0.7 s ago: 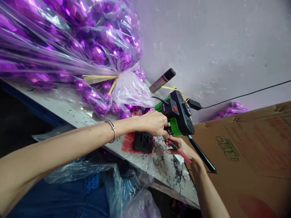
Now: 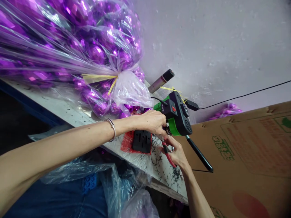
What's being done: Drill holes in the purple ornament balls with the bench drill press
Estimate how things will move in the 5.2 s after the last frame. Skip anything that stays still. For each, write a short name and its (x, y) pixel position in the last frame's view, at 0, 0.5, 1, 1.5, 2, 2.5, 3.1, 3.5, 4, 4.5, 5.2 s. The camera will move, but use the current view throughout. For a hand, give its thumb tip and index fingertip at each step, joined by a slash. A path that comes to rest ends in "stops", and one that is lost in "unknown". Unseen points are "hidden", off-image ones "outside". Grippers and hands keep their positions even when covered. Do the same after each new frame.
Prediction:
right hand: (159, 146)/(160, 139) (159, 152)/(158, 137) (164, 146)/(167, 133) (158, 150)/(161, 134) (163, 146)/(166, 133) (165, 146)/(167, 133) (161, 148)/(164, 134) (158, 149)/(162, 134) (158, 146)/(161, 134) (158, 149)/(161, 136) (160, 151)/(161, 135)

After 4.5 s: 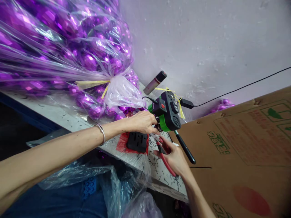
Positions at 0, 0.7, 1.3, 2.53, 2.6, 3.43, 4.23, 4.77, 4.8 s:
red-handled scissors: (163, 151) (165, 148) (166, 141) (164, 146) (165, 144) hidden (163, 144) (164, 141) (164, 141)
right hand: (154, 148)/(157, 135) (156, 149)/(157, 134) (160, 140)/(160, 132) (158, 144)/(159, 132) (160, 142)/(160, 132) unknown

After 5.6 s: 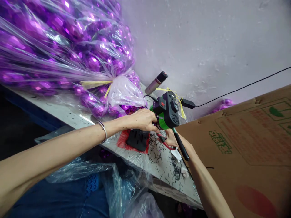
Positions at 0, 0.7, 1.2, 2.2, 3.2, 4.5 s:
red-handled scissors: (163, 140) (161, 140) (163, 144) (160, 144) stops
right hand: (158, 136)/(157, 128) (157, 136)/(156, 130) (161, 141)/(157, 130) (155, 141)/(154, 129) (154, 143)/(154, 132) (154, 144)/(153, 132)

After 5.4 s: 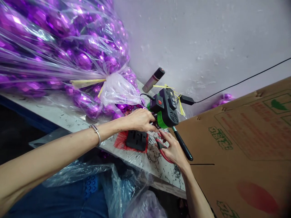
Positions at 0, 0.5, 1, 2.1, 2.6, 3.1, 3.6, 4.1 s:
red-handled scissors: (161, 147) (162, 143) (156, 148) (162, 156) stops
left hand: (158, 131)/(148, 128) (158, 130)/(149, 128) (145, 128)/(148, 126) (145, 127)/(145, 131) (146, 127)/(148, 129) (148, 127)/(149, 131) stops
right hand: (157, 143)/(157, 130) (156, 141)/(156, 128) (159, 154)/(153, 138) (157, 155)/(162, 146) stops

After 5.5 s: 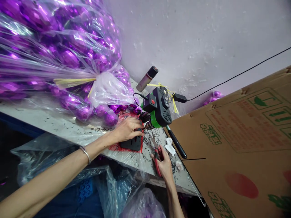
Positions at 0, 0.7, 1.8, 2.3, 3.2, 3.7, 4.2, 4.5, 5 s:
white tissue: (170, 146) (170, 146) (170, 146) (170, 146) (170, 146) (170, 146) (175, 150) (156, 144) (140, 132)
left hand: (145, 132)/(143, 130) (146, 130)/(140, 135) (135, 133)/(138, 130) (146, 127)/(144, 129) (145, 127)/(143, 131) (145, 127)/(143, 132) (138, 125)/(140, 127) (137, 128)/(136, 132) (130, 131)/(133, 133)
right hand: (152, 154)/(157, 145) (152, 154)/(159, 145) (152, 154)/(158, 145) (152, 154)/(158, 145) (152, 155)/(158, 144) (160, 150)/(161, 143) (177, 146)/(176, 143) (159, 143)/(158, 142) (143, 129)/(144, 129)

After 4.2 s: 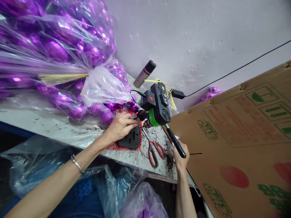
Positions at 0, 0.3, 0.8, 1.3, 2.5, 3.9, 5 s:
white tissue: (173, 146) (154, 142) (135, 130) (138, 134) (131, 135) (136, 134) (124, 142)
left hand: (136, 123)/(138, 125) (135, 127)/(134, 131) (128, 129)/(131, 131) (130, 120)/(132, 122) (150, 105)/(157, 98) (150, 105)/(158, 99) (136, 141)/(134, 136)
right hand: (175, 142)/(174, 139) (158, 141)/(156, 139) (141, 127)/(142, 127) (145, 132)/(146, 131) (144, 133)/(144, 131) (147, 130)/(146, 127) (135, 149)/(134, 140)

